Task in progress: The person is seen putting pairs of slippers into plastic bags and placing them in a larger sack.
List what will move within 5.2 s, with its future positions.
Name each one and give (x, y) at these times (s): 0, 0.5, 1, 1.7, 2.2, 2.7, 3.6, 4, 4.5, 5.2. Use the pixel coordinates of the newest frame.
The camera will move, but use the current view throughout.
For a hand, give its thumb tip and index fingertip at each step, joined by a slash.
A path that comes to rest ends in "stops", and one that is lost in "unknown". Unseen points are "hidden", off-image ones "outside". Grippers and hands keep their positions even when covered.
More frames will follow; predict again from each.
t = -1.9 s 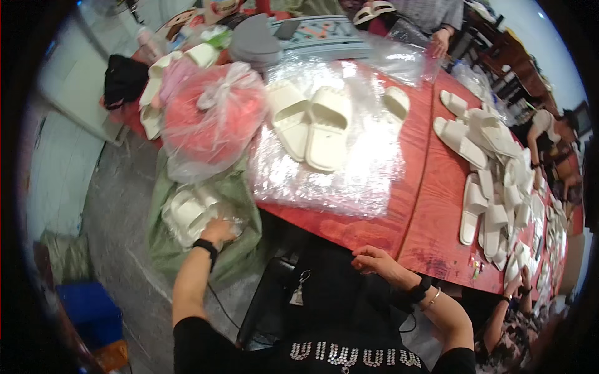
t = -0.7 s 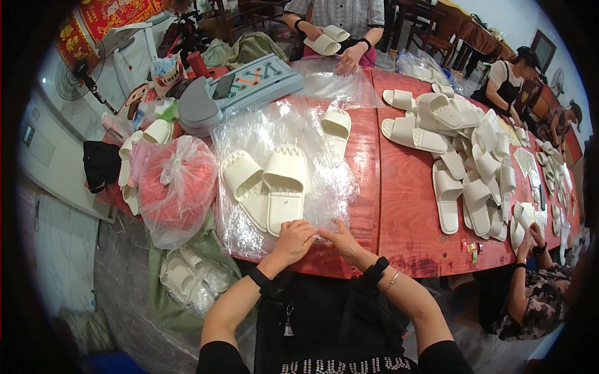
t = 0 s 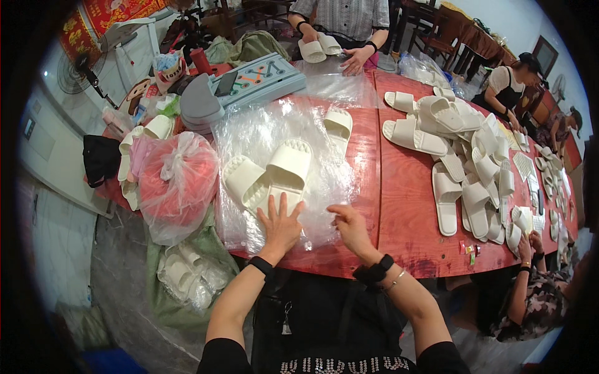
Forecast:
pair of white slippers: hidden hidden hidden (481, 177) (489, 165) (478, 159) (458, 162) (445, 180) (369, 216) (369, 217)
clear plastic bag: (299, 182) (370, 212) (387, 214) (396, 207) stops
left hand: (297, 222)/(302, 204) (288, 218)/(292, 200) (353, 251)/(358, 231) (338, 247)/(348, 235) unknown
right hand: (338, 223)/(329, 210) (421, 245)/(418, 230) (407, 264)/(421, 245) (435, 214)/(442, 206) (479, 188)/(491, 186) (485, 189)/(484, 189) (457, 178)/(456, 178) (449, 212)/(445, 205) (388, 250)/(384, 241) (372, 255)/(364, 257)

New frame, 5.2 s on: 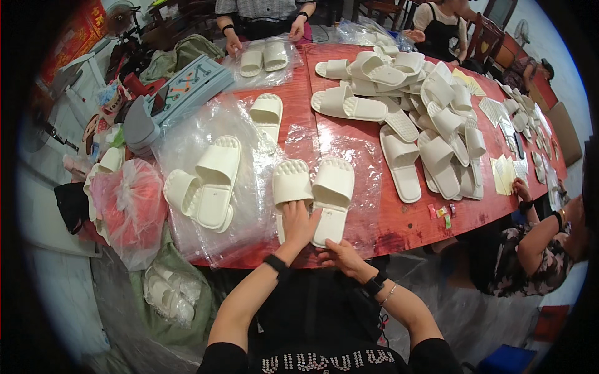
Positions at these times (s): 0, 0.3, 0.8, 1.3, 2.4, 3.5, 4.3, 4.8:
pair of white slippers: (315, 200) (306, 199) (265, 209) (324, 257) (248, 173) (237, 195) (237, 195) (239, 188)
clear plastic bag: (342, 192) (342, 192) (336, 198) (367, 199) (347, 225) (354, 236) (341, 207) (340, 204)
left hand: (317, 210)/(305, 201) (303, 196)/(296, 195) (245, 202)/(253, 197) (302, 268)/(314, 248) (245, 192)/(242, 182) (341, 218)/(343, 217) (335, 216)/(342, 195) (267, 204)/(265, 190)
right hand: (328, 239)/(322, 241) (326, 266)/(328, 256) (344, 258)/(341, 247) (341, 232)/(329, 222) (359, 247)/(355, 240) (350, 274)/(349, 267) (354, 254)/(351, 247) (364, 241)/(353, 231)

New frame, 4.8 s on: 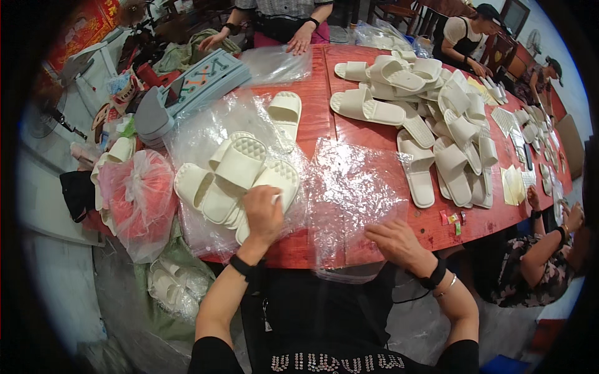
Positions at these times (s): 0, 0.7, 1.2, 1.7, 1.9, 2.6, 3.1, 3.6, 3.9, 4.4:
pair of white slippers: (253, 185) (250, 176) (324, 281) (326, 244) (353, 221) (354, 191) (354, 188) (355, 197) (355, 197) (357, 207)
left hand: (282, 202)/(281, 188) (237, 184)/(230, 162) (315, 272)/(323, 259) (312, 238)/(307, 216) (337, 219)/(331, 201) (361, 246)/(366, 225) (350, 241)/(357, 220) (306, 286)/(313, 270) (322, 278)/(339, 238) (327, 236)/(338, 224)
right hand: (378, 244)/(367, 233) (381, 225)/(369, 212) (385, 241)/(364, 217) (348, 276)/(324, 259) (327, 295)/(303, 284) (353, 285)/(338, 274) (364, 285)/(350, 271) (375, 280)/(362, 267) (366, 265)/(357, 255) (383, 231)/(389, 226)

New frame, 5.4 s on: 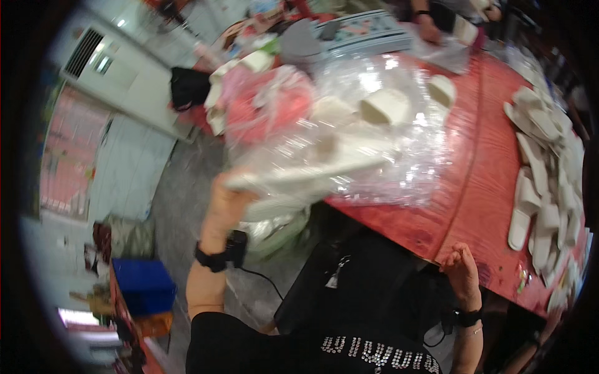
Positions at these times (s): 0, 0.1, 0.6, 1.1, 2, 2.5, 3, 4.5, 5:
pair of white slippers: (304, 173) (239, 192) (252, 197) (246, 200) hidden hidden hidden (257, 205) (257, 205)
pair of white slippers: (365, 114) (365, 114) (365, 114) (365, 114) (357, 118) (393, 133) (407, 143) (367, 131) (367, 131)
clear plastic bag: (304, 166) (238, 183) (254, 196) (250, 201) hidden hidden hidden (261, 208) (261, 208)
clear plastic bag: hidden hidden hidden hidden (390, 133) (408, 142) (425, 154) (453, 174) (451, 179)
left hand: (257, 190)/(260, 177) (202, 200)/(204, 192) (268, 205)/(269, 199) (279, 209)/(276, 194) (358, 118)/(353, 114) (397, 136)/(391, 129) (411, 151)/(407, 131) (427, 233)/(433, 226) (437, 245)/(438, 237)
right hand: (466, 250)/(456, 247) (448, 248)/(441, 245) (416, 255)/(414, 254) (411, 262)/(411, 260) (413, 179)/(414, 165) (411, 211)/(409, 187) (426, 228)/(428, 203) (463, 244)/(470, 231) (466, 247)/(471, 235)

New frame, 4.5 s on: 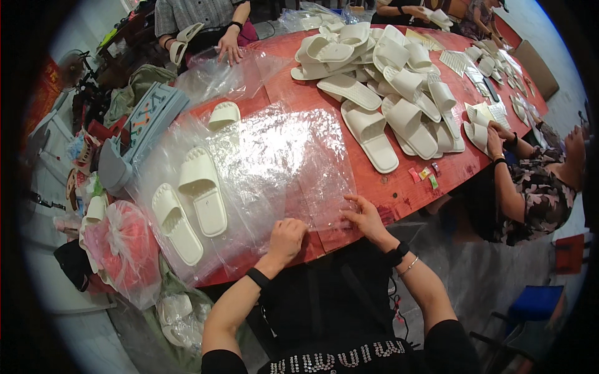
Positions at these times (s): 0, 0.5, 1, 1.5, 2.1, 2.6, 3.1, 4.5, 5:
pair of white slippers: (192, 206) (192, 206) (192, 206) (192, 206) (200, 192) (183, 192) (276, 254) (291, 228) (281, 217)
clear plastic bag: (285, 173) (286, 179) (290, 187) (285, 188) (284, 182) (283, 186) (281, 170) (286, 183) (278, 181)
left hand: (306, 234)/(306, 226) (323, 236)/(317, 229) (291, 203)/(297, 192) (260, 202)/(259, 198) (201, 189)/(183, 189) (168, 198)/(165, 196) (249, 261)/(250, 244) (270, 234)/(268, 221) (260, 223)/(261, 212)
right hand: (345, 214)/(343, 198) (351, 213)/(347, 200) (355, 214)/(344, 202) (355, 217)/(342, 202) (350, 214)/(335, 199) (348, 212)/(333, 195) (340, 203)/(327, 186) (320, 263)/(286, 252) (314, 262)/(284, 249)

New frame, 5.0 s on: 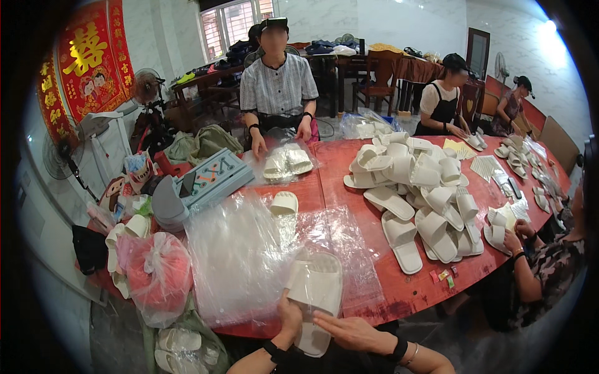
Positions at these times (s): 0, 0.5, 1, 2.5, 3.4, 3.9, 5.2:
pair of white slippers: (315, 296) (323, 295) (323, 295) (328, 298) (313, 246) (307, 279) (318, 289)
clear plastic bag: (323, 266) (333, 267) (333, 269) (320, 293) (306, 258) (308, 292) (306, 302)
left hand: (295, 298)/(298, 290) (322, 309)/(318, 297) (288, 292)/(281, 275) (272, 273)/(274, 268) (244, 227)/(244, 225) (268, 337)/(272, 330) (332, 325)/(324, 306)
right hand: (336, 336)/(316, 319) (353, 330)/(340, 316) (346, 326)/(358, 304) (380, 293)/(378, 281) (398, 209)/(390, 206) (344, 329)/(344, 319) (326, 347)/(326, 342)

